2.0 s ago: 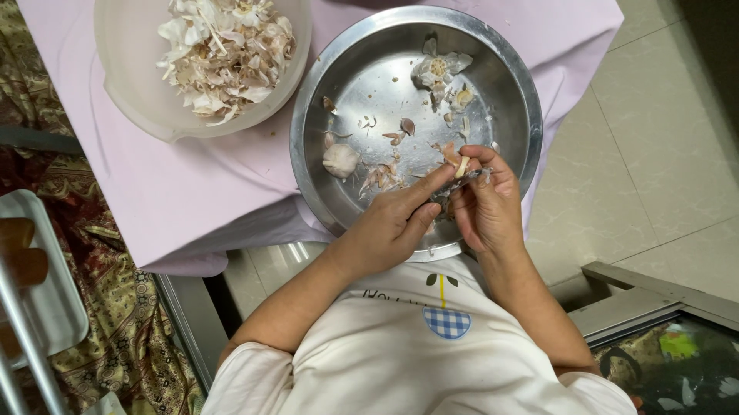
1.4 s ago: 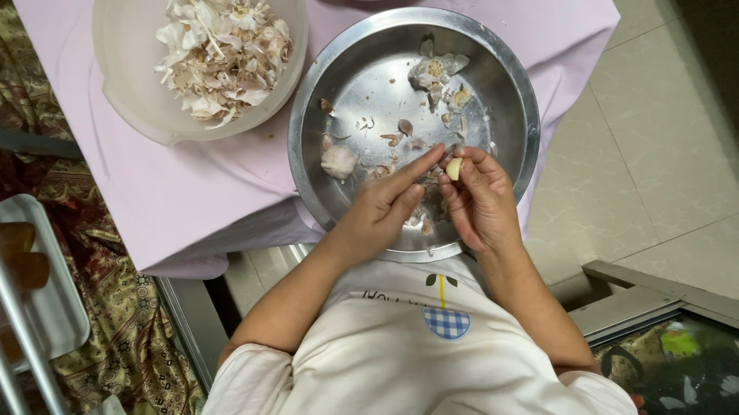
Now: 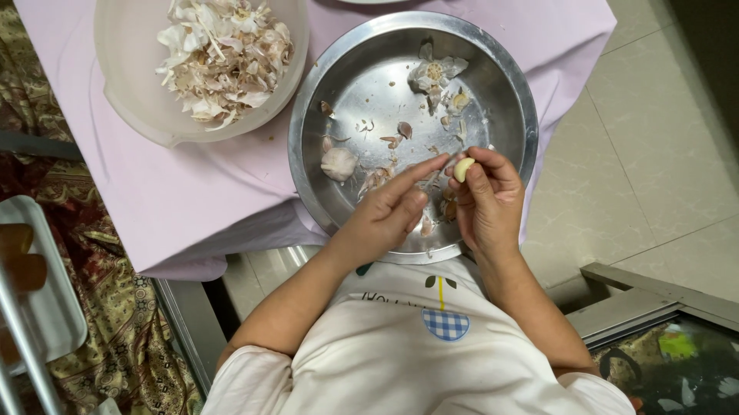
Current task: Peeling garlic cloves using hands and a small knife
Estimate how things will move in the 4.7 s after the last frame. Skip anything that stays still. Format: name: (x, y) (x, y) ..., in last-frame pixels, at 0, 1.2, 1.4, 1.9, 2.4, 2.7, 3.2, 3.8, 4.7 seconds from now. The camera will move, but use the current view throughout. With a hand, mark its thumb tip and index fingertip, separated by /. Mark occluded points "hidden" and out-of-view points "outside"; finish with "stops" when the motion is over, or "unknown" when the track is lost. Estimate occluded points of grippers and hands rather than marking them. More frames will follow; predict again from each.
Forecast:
small green-handled knife: (416, 196) (427, 196) (430, 196) (410, 183) (422, 197) (405, 182) (428, 196) (428, 201) (380, 186)
plump garlic clove: (463, 169) (455, 164) (454, 166) (453, 168) (456, 164) (456, 170) (455, 167) (463, 169) (443, 159)
left hand: (423, 196)/(442, 158) (431, 203)/(446, 157) (429, 206)/(445, 161) (408, 180)/(431, 140) (425, 202)/(449, 161) (404, 184)/(426, 144) (429, 205)/(457, 165) (428, 208)/(454, 169) (391, 158)/(400, 120)
right hand: (474, 166)/(474, 153) (462, 173)/(462, 149) (461, 173)/(460, 149) (460, 171)/(455, 152) (461, 177)/(463, 149) (459, 182)/(463, 151) (459, 182)/(463, 152) (466, 182)/(472, 155) (450, 169)/(447, 145)

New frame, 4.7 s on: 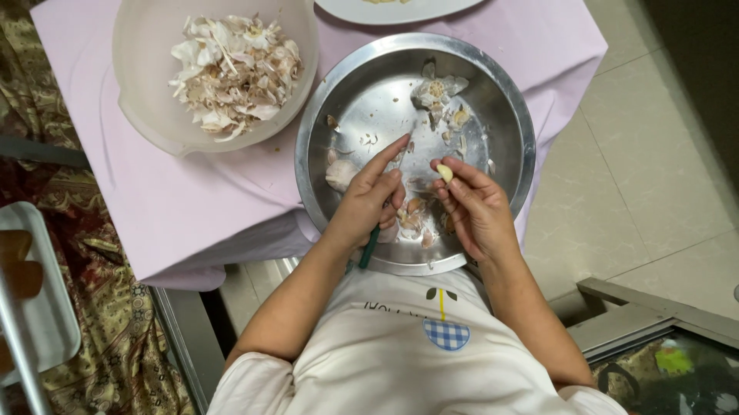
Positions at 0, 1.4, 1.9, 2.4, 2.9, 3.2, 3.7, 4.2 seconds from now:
small green-handled knife: (385, 198) (373, 201) (380, 196) (401, 193) (436, 200) (433, 205) stops
small garlic clove: (416, 205) (416, 205) (419, 191) (432, 193) (456, 188) stops
left hand: (395, 172)/(404, 136) (379, 179)/(383, 150) (415, 202)/(397, 158) (422, 193)/(420, 188) (443, 210)/(448, 173) (445, 209)/(456, 174) (439, 213)/(451, 178) (438, 213)/(449, 177)
right hand: (451, 183)/(449, 160) (434, 204)/(428, 182) (420, 198)/(416, 180) (433, 203)/(436, 186) (450, 182)/(463, 170) (449, 189)/(465, 176) stops

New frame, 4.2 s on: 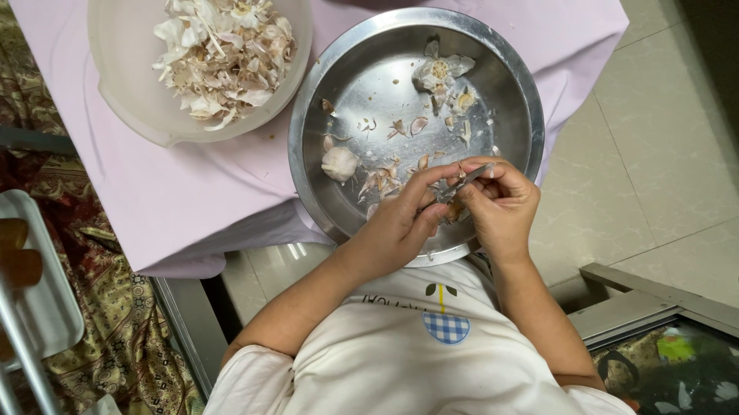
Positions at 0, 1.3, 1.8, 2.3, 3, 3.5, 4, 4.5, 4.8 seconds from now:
small green-handled knife: (434, 201) (433, 181) (435, 181) (436, 175) (431, 182) (434, 185) (441, 177) stops
small garlic clove: (461, 176) (459, 164) (460, 164) (458, 161) (457, 167) stops
left hand: (440, 208)/(453, 170) (444, 182)/(456, 153) (449, 182)/(459, 153) (447, 173)/(458, 145) (441, 188)/(451, 159) (447, 190)/(452, 169) (452, 179)/(456, 164) (456, 181)/(464, 162) (452, 181)/(456, 165)
right hand: (454, 181)/(467, 170) (455, 159)/(469, 158) (452, 163)/(466, 158) (456, 158)/(469, 151) (455, 167)/(460, 153) (455, 171)/(460, 155) (457, 163)/(463, 153) (462, 172)/(478, 134) (463, 169)/(488, 130)

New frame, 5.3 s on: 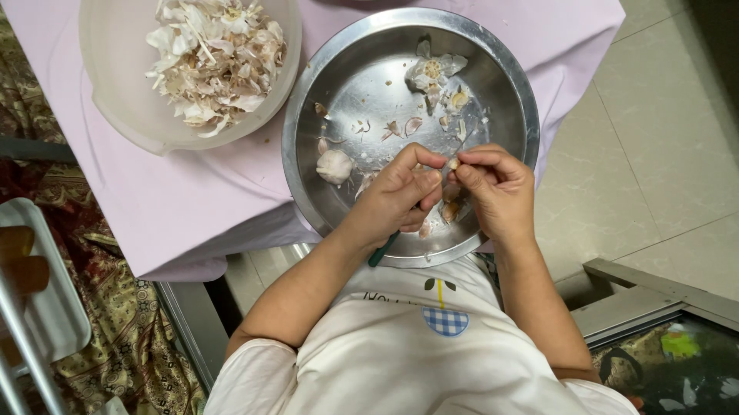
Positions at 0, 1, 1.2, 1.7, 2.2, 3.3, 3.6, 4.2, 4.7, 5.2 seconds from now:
small green-handled knife: (416, 205) (421, 203) (402, 178) (388, 168) (419, 196) (412, 200) (406, 175) (419, 193) (421, 191) (415, 197)
small garlic clove: (453, 165) (459, 165) (471, 164) (460, 163) (447, 172) (453, 166) (456, 163) (461, 166) (456, 169) (448, 171)
left hand: (436, 175)/(446, 165) (437, 176)/(443, 164) (408, 160)/(413, 146) (393, 164)/(398, 148) (432, 199)/(440, 160) (425, 184)/(440, 156) (407, 174)/(416, 140) (433, 195)/(452, 160) (429, 188)/(448, 159) (424, 185)/(438, 157)
right hand: (459, 163)/(462, 154) (458, 168)/(464, 155) (475, 168)/(472, 151) (466, 171)/(467, 150) (450, 175)/(459, 166) (458, 169)/(459, 159) (465, 167)/(463, 155) (462, 173)/(465, 158) (461, 170)/(464, 158) (451, 180)/(459, 166)

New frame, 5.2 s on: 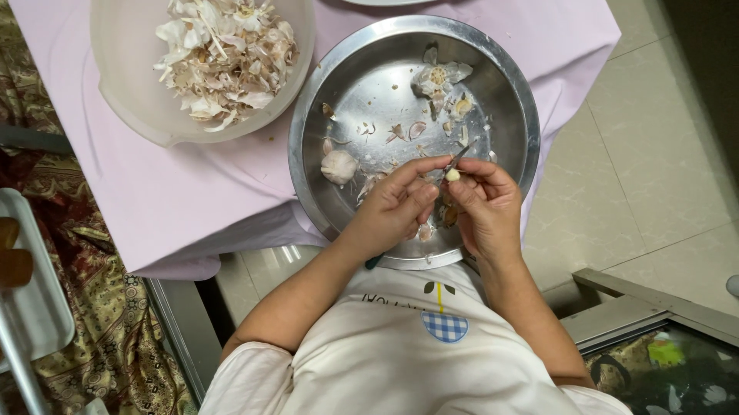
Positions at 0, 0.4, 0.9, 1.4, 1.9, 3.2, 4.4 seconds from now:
small green-handled knife: (423, 198) (424, 196) (424, 202) (412, 224) (420, 217) (424, 205) (424, 209)
small garlic clove: (453, 175) (455, 175) (461, 177) (458, 179) (464, 176) (467, 159) (456, 160)
left hand: (432, 186)/(447, 159) (434, 199)/(447, 161) (433, 210)/(453, 175) (426, 205)/(447, 178) (428, 206)/(452, 177) (440, 192)/(455, 156) (436, 188)/(451, 156)
right hand: (456, 184)/(464, 170) (464, 179)/(469, 168) (464, 186)/(467, 170) (463, 184)/(466, 169) (467, 183)/(472, 166) (469, 167)/(485, 146) (462, 165)/(463, 150)

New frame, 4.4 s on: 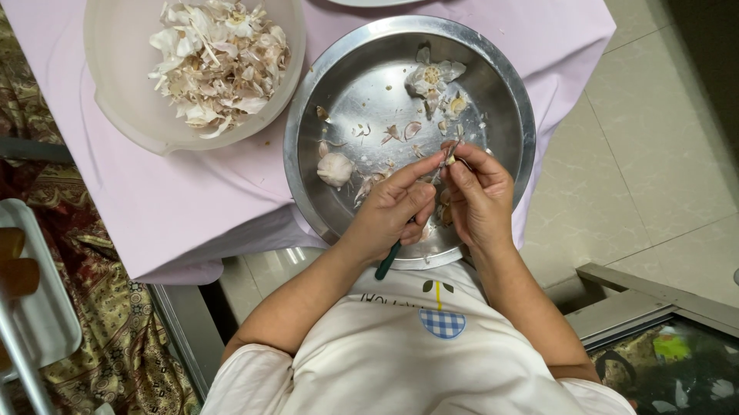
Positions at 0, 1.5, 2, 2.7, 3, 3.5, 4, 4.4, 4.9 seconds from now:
small green-handled knife: (418, 210) (418, 197) (420, 193) (370, 191) (358, 182) (363, 186) (403, 194) (403, 193) (408, 198)
small garlic clove: (450, 159) (453, 172) (449, 172) outside hidden hidden hidden hidden hidden
slender pinkish garlic clove: hidden hidden hidden (411, 163) (411, 163) (410, 164) (445, 157) stops
left hand: (430, 189)/(444, 156) (424, 206)/(440, 170) (429, 198)/(445, 166) (376, 171)/(381, 158) (364, 163)/(365, 143) (367, 165)/(369, 135) (412, 200)/(421, 161) (413, 197)/(427, 159) (417, 202)/(434, 174)
right hand: (456, 164)/(457, 149) (453, 181)/(472, 154) (447, 180)/(471, 148) outside (427, 27)/(414, 15) (415, 171)/(410, 158) (445, 153)/(433, 150) (448, 158)/(435, 152) (444, 166)/(429, 158)

